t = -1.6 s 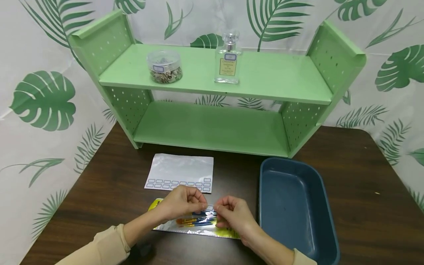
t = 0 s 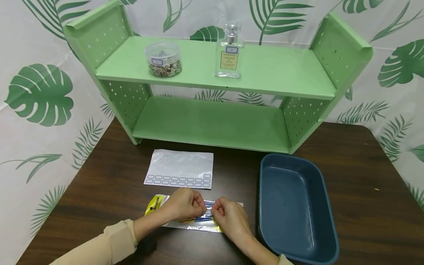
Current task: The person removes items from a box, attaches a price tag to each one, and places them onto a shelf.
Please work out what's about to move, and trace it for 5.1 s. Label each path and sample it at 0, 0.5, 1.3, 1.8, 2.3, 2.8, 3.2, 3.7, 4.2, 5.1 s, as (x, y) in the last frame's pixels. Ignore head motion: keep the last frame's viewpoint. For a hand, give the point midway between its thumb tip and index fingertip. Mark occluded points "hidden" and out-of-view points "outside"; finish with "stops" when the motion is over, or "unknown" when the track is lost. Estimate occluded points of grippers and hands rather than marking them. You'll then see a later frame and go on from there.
packet of artist paintbrushes: (193, 215) (193, 215) (193, 215) (193, 215) (193, 215) (193, 215) (193, 215) (192, 215) (191, 218) (180, 211)
left hand: (205, 211) (205, 211) (203, 209) (188, 190) (137, 135) (117, 114) (130, 112) stops

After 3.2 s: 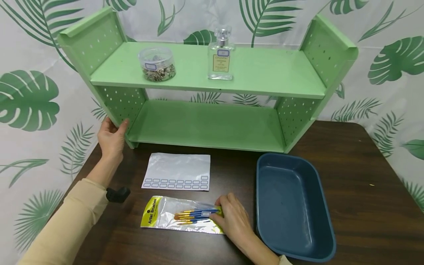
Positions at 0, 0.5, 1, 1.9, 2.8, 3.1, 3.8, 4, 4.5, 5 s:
packet of artist paintbrushes: (190, 216) (190, 216) (188, 219) (177, 211) (184, 143) (183, 135) stops
small blue-bordered price sticker: (206, 213) (206, 214) (205, 217) (202, 208) (200, 142) (198, 134) stops
right hand: (215, 212) (215, 213) (214, 218) (213, 208) (213, 144) (210, 136) (205, 130) (205, 129) (206, 127) (208, 125)

